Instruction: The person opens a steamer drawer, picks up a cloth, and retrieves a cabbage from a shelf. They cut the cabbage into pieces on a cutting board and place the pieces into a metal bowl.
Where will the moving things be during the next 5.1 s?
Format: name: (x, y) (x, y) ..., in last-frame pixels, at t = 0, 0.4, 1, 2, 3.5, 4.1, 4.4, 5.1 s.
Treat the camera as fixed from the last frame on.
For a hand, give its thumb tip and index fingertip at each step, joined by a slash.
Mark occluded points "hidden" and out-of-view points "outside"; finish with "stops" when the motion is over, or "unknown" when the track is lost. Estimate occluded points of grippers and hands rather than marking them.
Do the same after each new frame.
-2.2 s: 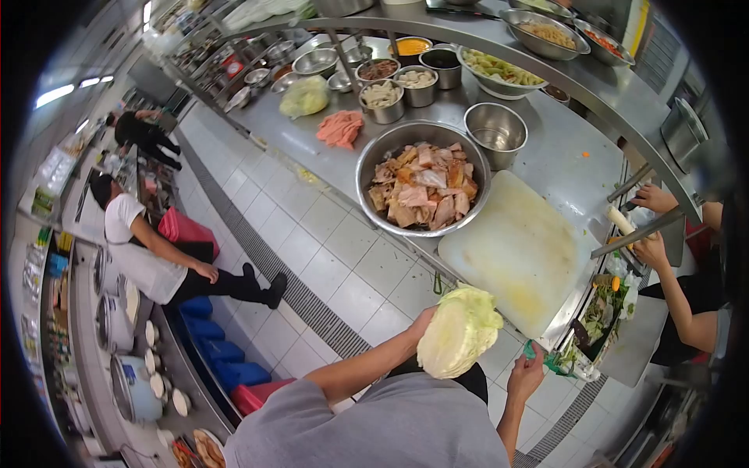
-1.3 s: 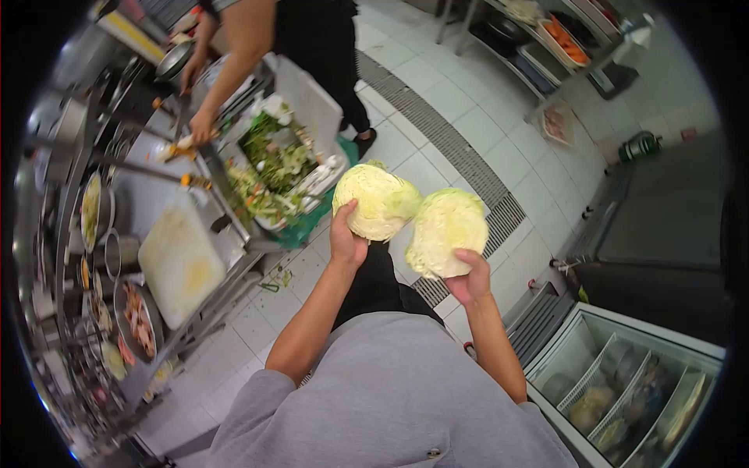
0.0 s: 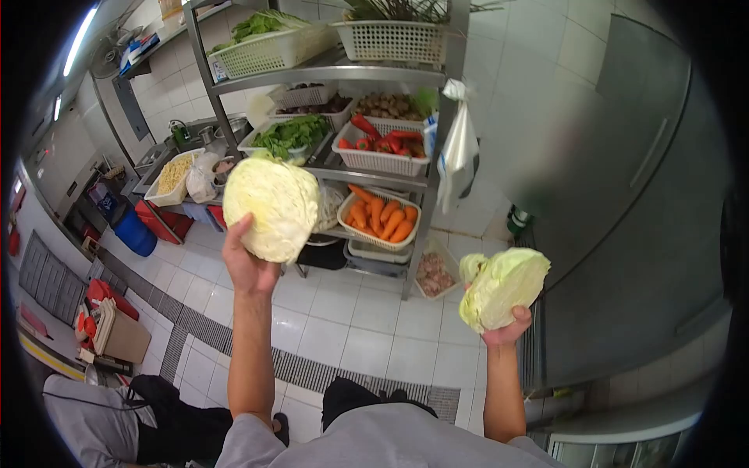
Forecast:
pale green cabbage piece: (272, 208) (241, 169) (228, 192) (406, 250) outside outside hidden hidden
cabbage half with loose leaf: (506, 288) (289, 37) hidden hidden hidden hidden hidden hidden
left hand: (250, 219)/(260, 195) (223, 176)/(230, 162) (215, 194)/(224, 185) (393, 245)/(427, 225) outside outside unknown
right hand: (516, 309)/(501, 263) (283, 61)/(303, 22) outside (441, 244)/(427, 229) outside outside outside outside

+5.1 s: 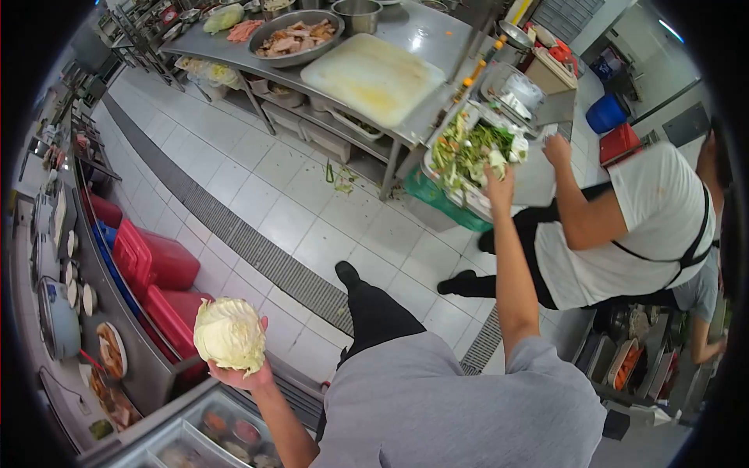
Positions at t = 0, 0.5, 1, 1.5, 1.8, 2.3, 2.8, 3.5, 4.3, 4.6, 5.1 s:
pale green cabbage piece: (231, 335) (156, 219) (132, 126) (105, 109) (101, 112) (105, 92) (88, 102) (86, 93) (83, 92) (88, 76) (101, 58)
left hand: (207, 361)/(207, 317) (138, 230)/(154, 210) (115, 136)/(132, 136) (95, 138)/(97, 141) (99, 143)/(96, 147) (96, 91)/(96, 84) (87, 103)/(88, 106) (84, 94)/(85, 95) (80, 94)/(82, 94) (86, 77)/(88, 77) (99, 59)/(101, 59)
right hand: (489, 173)/(502, 172) (196, 214)/(170, 186) (132, 133)/(136, 115) (108, 105)/(108, 104) (103, 104)/(103, 110) (104, 88)/(107, 89) (87, 95)/(88, 100) (104, 91)/(106, 92) (100, 80)/(102, 79) (105, 67)/(107, 65) (116, 42)/(117, 40)

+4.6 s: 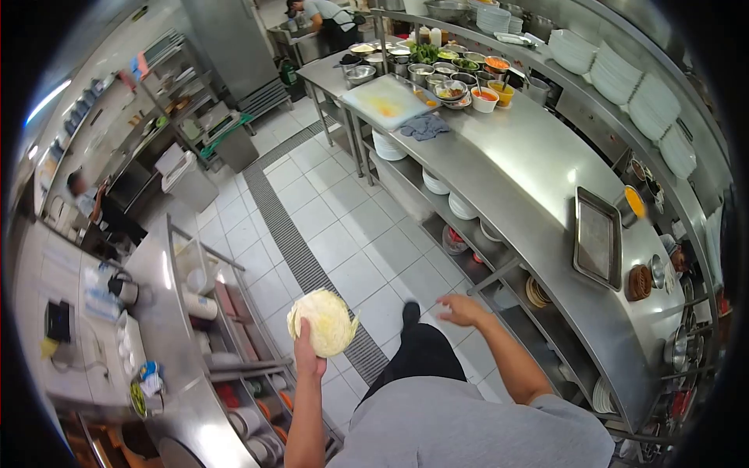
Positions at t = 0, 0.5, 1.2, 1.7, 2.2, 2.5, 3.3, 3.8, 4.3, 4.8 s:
pale green cabbage piece: (323, 323) (348, 170) (385, 92) (387, 91) (387, 90) (387, 90) (387, 90) (390, 89) (398, 85) (407, 88)
long knife with orange handle: (419, 96) (419, 96) (402, 90) (387, 83) (387, 87) (387, 91) (388, 100) (388, 97) (401, 118) (424, 107)
left hand: (302, 320)/(313, 310) (334, 162)/(339, 167) (377, 87)/(375, 93) (379, 84)/(375, 89) (379, 84)/(375, 88) (377, 66)/(375, 67) (403, 73)/(407, 73) (382, 90)/(372, 85) (383, 86)/(372, 76) (403, 90)/(399, 84)
right hand: (438, 318)/(438, 301) (410, 123)/(410, 113) (401, 96)/(408, 98) (389, 93)/(395, 96) (387, 98)/(393, 101) (388, 103)/(393, 105) (387, 111)/(391, 112) (386, 109)/(391, 111) (402, 131)/(408, 134) (424, 121)/(429, 125)

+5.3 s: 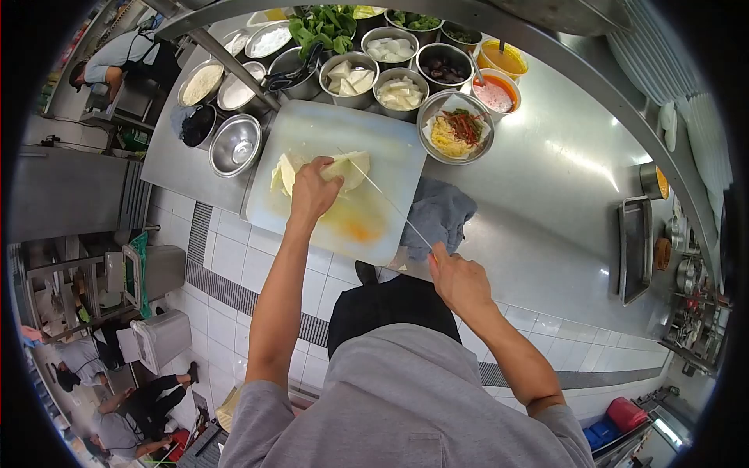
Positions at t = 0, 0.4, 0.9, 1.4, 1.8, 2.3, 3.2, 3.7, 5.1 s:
long knife with orange handle: (396, 208) (374, 186) (366, 174) (404, 174) (402, 181) (321, 213) (307, 197) (335, 193) (411, 238)
cabbage wedge: (286, 174) (286, 174) (286, 174) (286, 174) (286, 181) (271, 175) (273, 169) (267, 169) (264, 179)
cabbage core pieces: hidden hidden (388, 141) (388, 141) (388, 141) (388, 141) (388, 141) (388, 141) (274, 144)
left hand: (340, 177)/(330, 160) (333, 170)/(325, 153) (329, 182)/(320, 165) (369, 199)/(379, 184) (314, 192)/(279, 190) (281, 189)/(280, 169) (278, 186)/(284, 167) (274, 205)/(287, 186) (282, 167)/(273, 139)
right hand: (432, 259)/(443, 258) (408, 232)/(419, 231) (396, 221)/(406, 218) (433, 223)/(444, 221) (429, 236)/(442, 235) (348, 268)/(362, 268) (312, 253)/(321, 255) (344, 255)/(358, 255) (405, 284)/(415, 287)

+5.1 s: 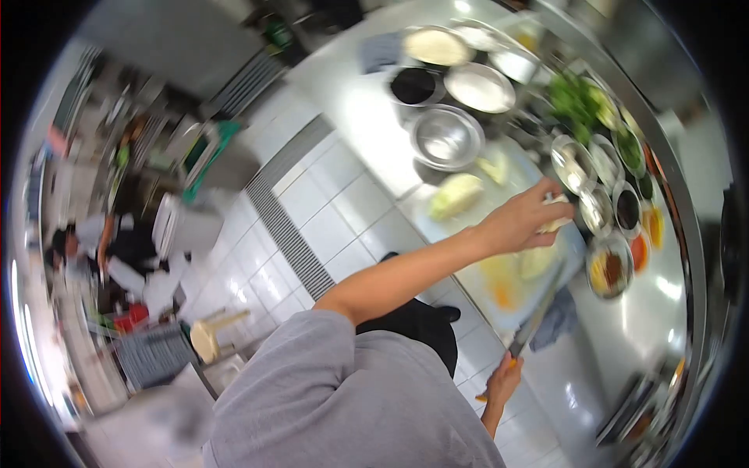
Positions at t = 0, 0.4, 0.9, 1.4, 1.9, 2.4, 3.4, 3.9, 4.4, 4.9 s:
pale green cabbage piece: (537, 259) (537, 259) (537, 259) (530, 266) (527, 271) (531, 271) (531, 264) (532, 260) (533, 255) (533, 252)
long knife with orange handle: (532, 322) (539, 320) (530, 317) (526, 310) (525, 289) (538, 279) (538, 257) (536, 244) (529, 235) (522, 227)
cabbage core pieces: (555, 214) (174, 141) hidden hidden hidden hidden hidden hidden hidden hidden
left hand: (542, 235)/(561, 214) (182, 142)/(171, 132) (337, 188)/(343, 171) (518, 263)/(541, 271) (514, 270)/(538, 273) (524, 269)/(535, 266) (515, 253)/(529, 253) (507, 248)/(525, 248) (504, 247)/(521, 246) (504, 246)/(520, 242)
right hand: (508, 354)/(508, 358) (496, 348)/(518, 350) (501, 341)/(507, 348) (495, 344)/(489, 349) (498, 332)/(496, 335) (508, 320)/(508, 324) (511, 303)/(512, 309) (514, 294)/(517, 298) (512, 287)/(515, 292) (509, 281)/(513, 284)

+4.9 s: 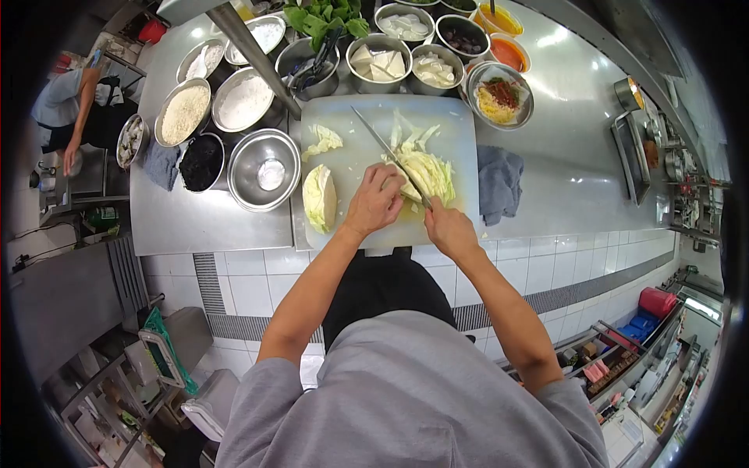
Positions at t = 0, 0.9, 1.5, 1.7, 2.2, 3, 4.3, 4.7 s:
pale green cabbage piece: (421, 177) (422, 167) (460, 164) stops
long knife with orange handle: (393, 159) (400, 172) (461, 175) (504, 188) (466, 179) (443, 204) (413, 197) (405, 200)
left hand: (395, 193)/(403, 179) (397, 194)/(406, 176) (396, 189)/(410, 166) (404, 184)/(423, 160) (423, 182)/(418, 161) (423, 174)/(422, 162) (349, 192)/(343, 180) (333, 221)/(318, 200)
right hand: (432, 210)/(438, 207) (444, 226)/(452, 222) (486, 230)/(494, 231) (515, 235)/(521, 238) (484, 237)/(490, 239) (461, 258)/(465, 259) (437, 263)/(444, 261) (422, 259)/(428, 257)

